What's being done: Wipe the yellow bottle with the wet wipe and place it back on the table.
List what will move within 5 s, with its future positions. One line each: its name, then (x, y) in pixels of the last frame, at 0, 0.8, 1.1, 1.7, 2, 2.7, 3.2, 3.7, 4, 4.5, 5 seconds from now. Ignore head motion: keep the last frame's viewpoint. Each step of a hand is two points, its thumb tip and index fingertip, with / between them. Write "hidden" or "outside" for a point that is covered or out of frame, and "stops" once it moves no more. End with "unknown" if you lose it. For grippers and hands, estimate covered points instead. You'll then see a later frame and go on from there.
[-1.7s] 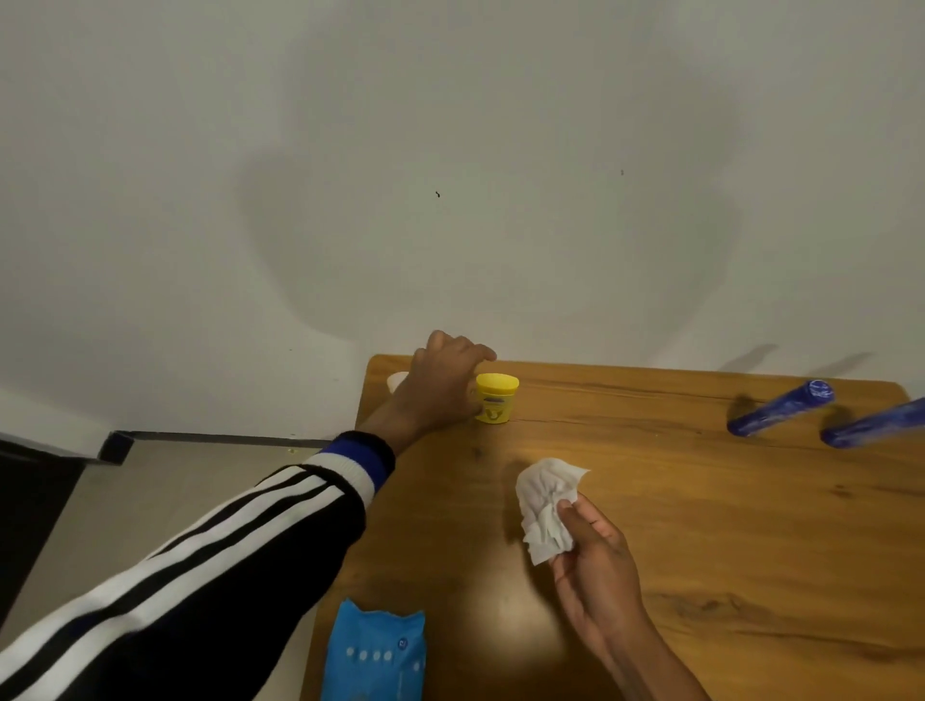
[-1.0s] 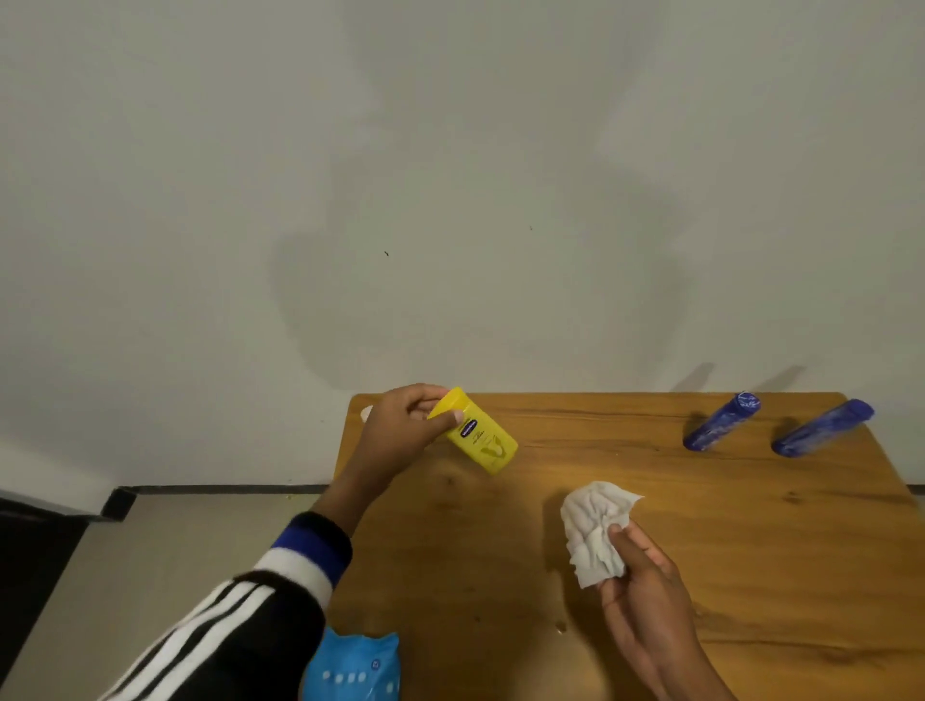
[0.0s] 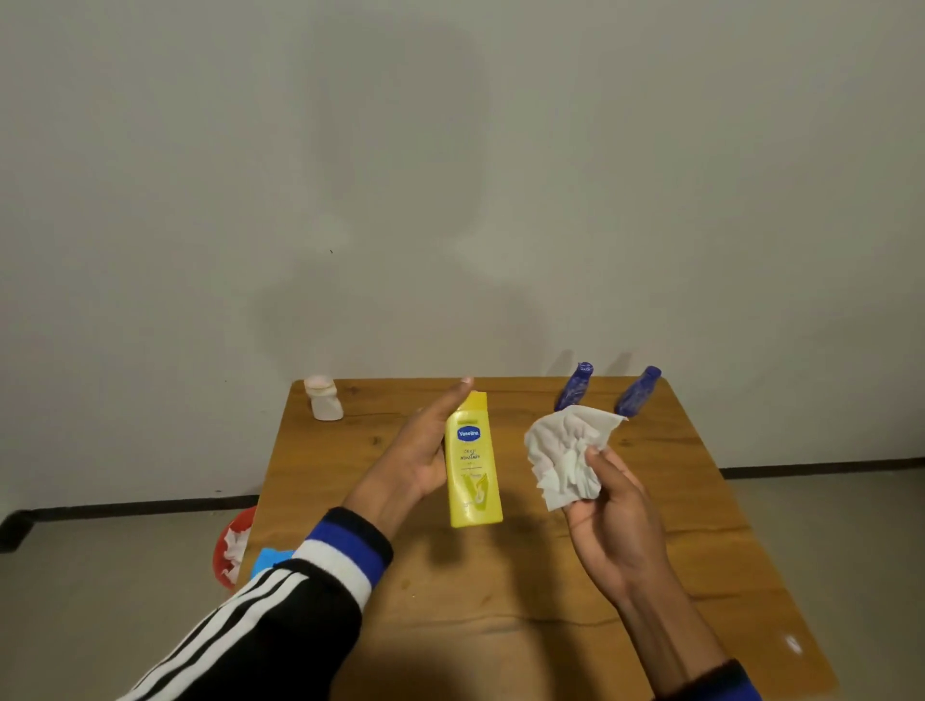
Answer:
yellow Vaseline lotion bottle: (473, 460) (549, 437) (544, 412) (509, 410) (499, 423) (508, 427) (499, 381) (477, 376) (488, 397) (469, 402) (450, 406)
white wet wipe: (567, 452) (615, 379) (538, 460) (528, 416) (510, 482) (549, 440) (531, 405) (512, 396) (517, 408) (483, 412) (485, 409)
left hand: (481, 385)/(481, 407) (531, 364)/(552, 377) (536, 351)/(556, 365) (510, 364)/(547, 389) (482, 356)/(504, 367) (496, 357)/(513, 363) (500, 330)/(489, 333) (449, 334)/(518, 334) (434, 339)/(491, 349) (442, 403)/(498, 420) (424, 366)/(504, 369)
right hand: (587, 451)/(572, 429) (618, 397)/(596, 379) (542, 509)/(540, 435) (507, 468)/(506, 406) (502, 542)/(499, 459) (515, 456)/(512, 434) (524, 435)/(515, 421) (479, 469)/(493, 371) (489, 448)/(490, 388) (457, 456)/(462, 375) (453, 469)/(468, 375)

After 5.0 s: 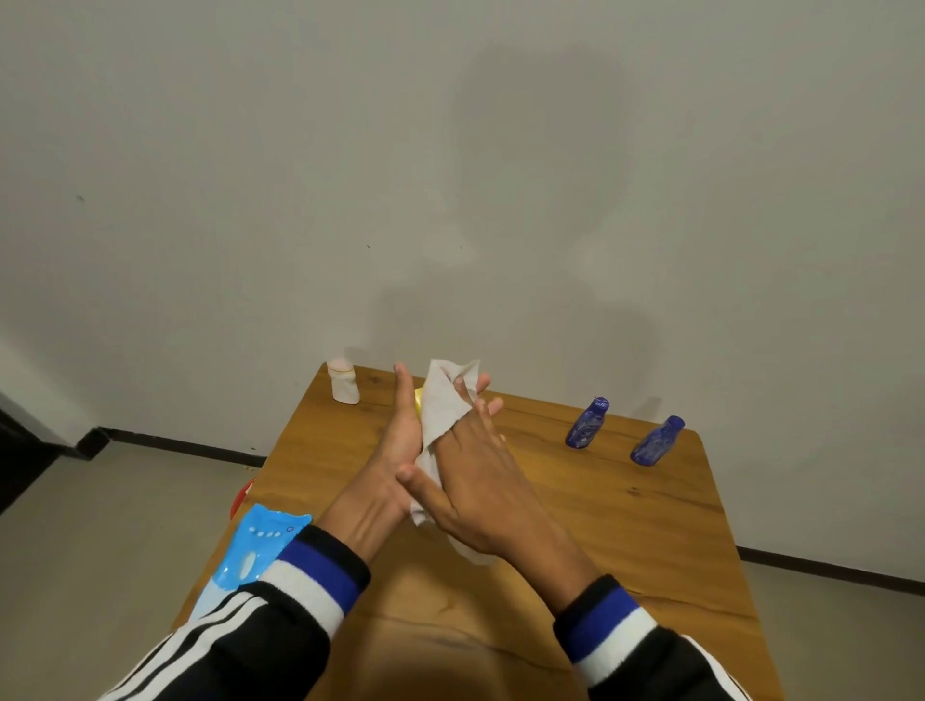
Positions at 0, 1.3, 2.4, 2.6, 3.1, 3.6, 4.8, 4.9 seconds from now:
yellow Vaseline lotion bottle: (421, 405) (430, 400) (472, 389) (473, 377) (463, 367) (515, 430) (461, 431) (481, 430)
white wet wipe: (442, 412) (449, 469) (526, 398) (515, 427) (504, 393) (571, 428) (480, 405) (505, 403)
left hand: (401, 361)/(486, 381) (387, 325)/(444, 352) (452, 359)/(509, 380) (437, 341)/(496, 360) (490, 360)/(504, 366) (511, 402)/(523, 387) (483, 434)/(496, 421) (503, 437)/(516, 419)
right hand: (396, 461)/(435, 377) (442, 483)/(456, 437) (515, 415)/(530, 358) (536, 432)/(515, 424) (500, 425)/(473, 386) (545, 422)/(535, 420) (479, 436)/(477, 384) (504, 420)/(499, 383)

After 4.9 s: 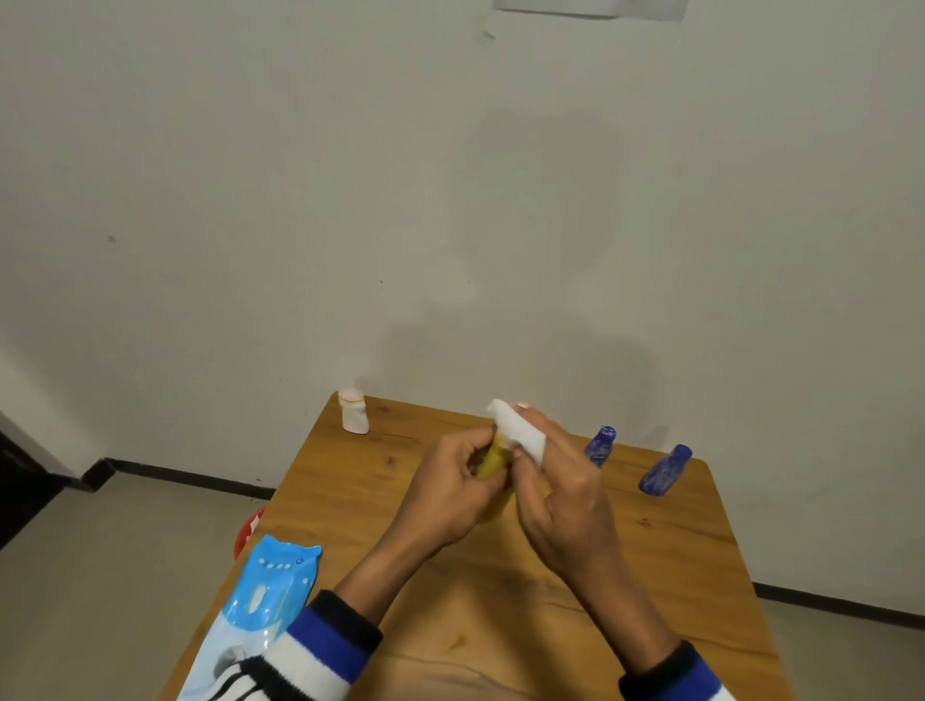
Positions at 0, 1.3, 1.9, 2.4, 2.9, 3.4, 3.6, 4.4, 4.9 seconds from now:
yellow Vaseline lotion bottle: (494, 458) (529, 390) (491, 506) (438, 530) (347, 485) (324, 439) (320, 432) (322, 420) (319, 418)
white wet wipe: (517, 431) (484, 415) (485, 440) (442, 496) (444, 498) (428, 474) (440, 419) (392, 423) (424, 428)
left hand: (515, 464)/(528, 447) (443, 366)/(525, 382) (464, 394)/(497, 410) (412, 449)/(451, 463) (317, 431)/(335, 429) (298, 394)/(314, 394) (297, 391)/(312, 390) (297, 389)/(312, 385) (294, 386)/(310, 382)
right hand: (517, 447)/(511, 412) (503, 448)/(496, 388) (504, 459)/(485, 435) (462, 507)/(445, 487) (448, 486)/(437, 482) (447, 458)/(440, 455) (449, 411)/(441, 413) (366, 447)/(389, 424) (393, 444)/(424, 429)

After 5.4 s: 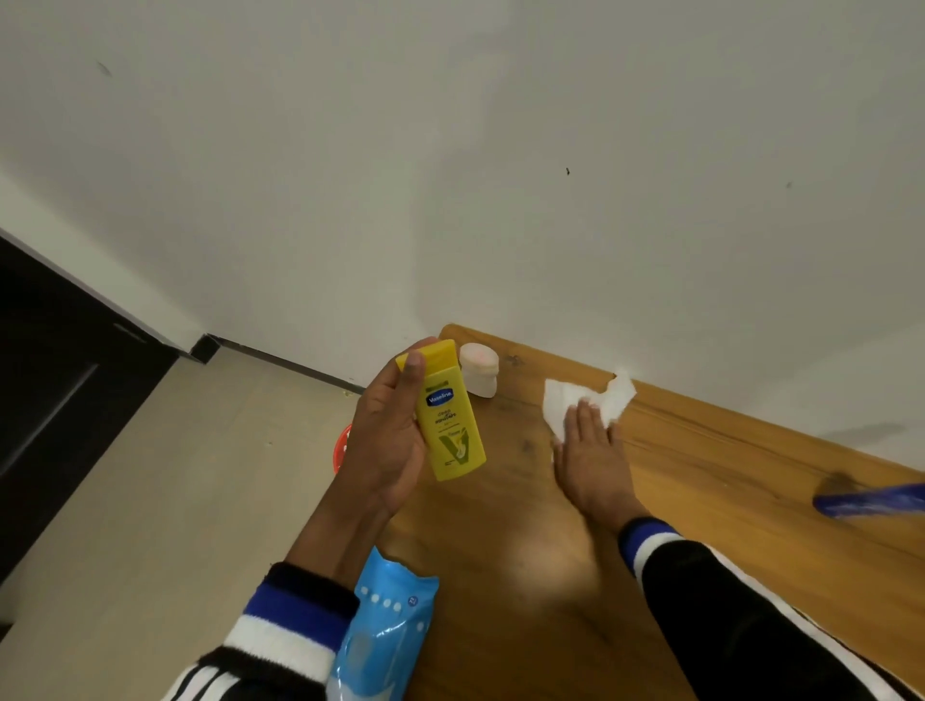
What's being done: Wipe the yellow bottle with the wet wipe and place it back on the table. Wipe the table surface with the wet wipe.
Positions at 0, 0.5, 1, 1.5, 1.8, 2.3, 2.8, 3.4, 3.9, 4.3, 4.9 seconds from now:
yellow Vaseline lotion bottle: (444, 412) (545, 396) (549, 378) (551, 388) stops
white wet wipe: (585, 402) (614, 545) (738, 533) (712, 524) (710, 518) (713, 522) (771, 637) outside outside outside outside
left hand: (413, 358)/(434, 341) (534, 375)/(549, 332) (546, 372)/(569, 362) (548, 379)/(567, 373) (547, 378)/(567, 369) (542, 381)/(571, 364) (599, 558)/(618, 516) outside outside outside outside
right hand: (562, 439)/(577, 403) (646, 542)/(630, 524) (783, 546)/(767, 519) (757, 537)/(742, 509) (752, 530)/(739, 504) (758, 534)/(747, 507) (834, 648)/(809, 615) outside outside outside (571, 700)/(634, 671)

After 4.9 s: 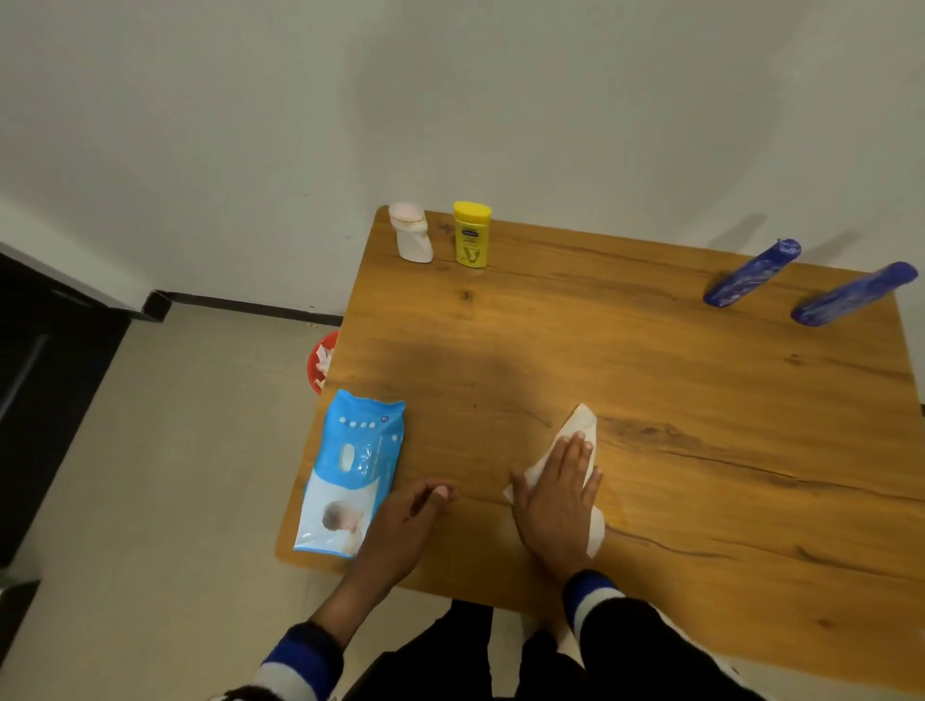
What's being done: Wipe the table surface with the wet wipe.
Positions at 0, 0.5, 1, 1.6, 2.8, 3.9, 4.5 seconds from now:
white wet wipe: (565, 465) (523, 425) (464, 464) (476, 545) (468, 454) (794, 598) (627, 551)
left hand: (442, 487)/(454, 485) (414, 471)/(434, 480) (423, 461)/(449, 475) (479, 453)/(504, 474) (453, 462)/(481, 476) (582, 479)/(602, 509) (628, 522)/(647, 546)
right hand: (521, 468)/(570, 442) (479, 453)/(512, 404) (428, 500)/(441, 448) (429, 587)/(454, 524) (430, 492)/(446, 448) (733, 582)/(788, 577) (636, 589)/(633, 580)

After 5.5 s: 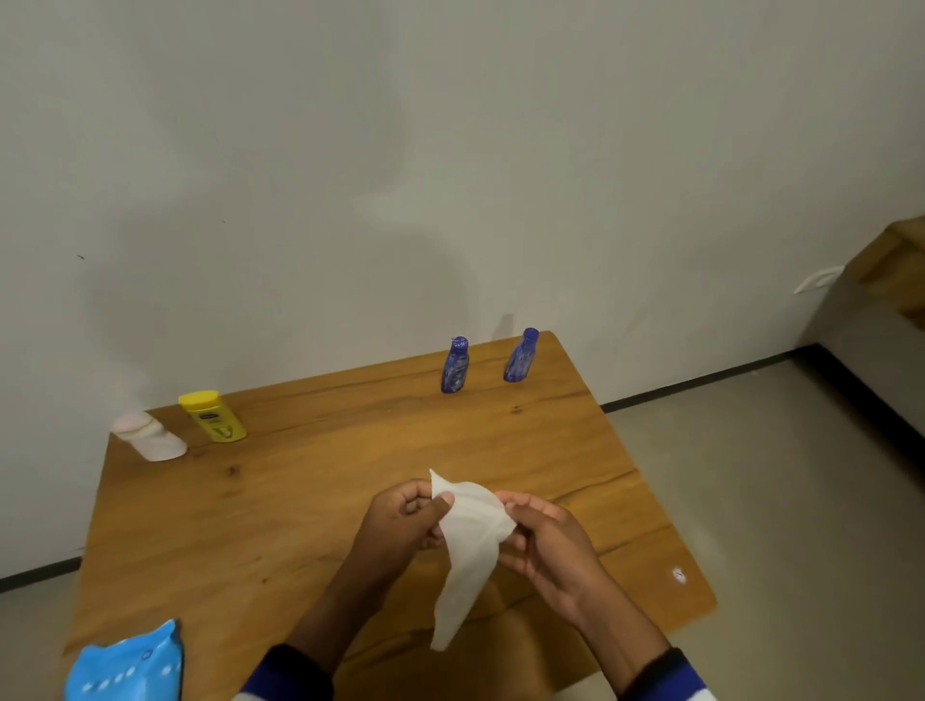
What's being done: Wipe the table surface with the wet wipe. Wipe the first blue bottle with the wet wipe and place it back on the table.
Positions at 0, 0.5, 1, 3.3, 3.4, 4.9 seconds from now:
white wet wipe: (468, 538) (521, 460) (517, 433) hidden hidden hidden
blue Nivea lotion bottle: (455, 366) (455, 366) (455, 366) (455, 366) (455, 366) (449, 473)
left hand: (448, 495)/(455, 502) (514, 418)/(504, 440) (489, 427)/(487, 431) (468, 361)/(461, 350) (467, 366)/(456, 347) (423, 436)/(406, 431)
right hand: (506, 508)/(491, 502) (542, 442)/(530, 432) (539, 403)/(532, 396) unknown

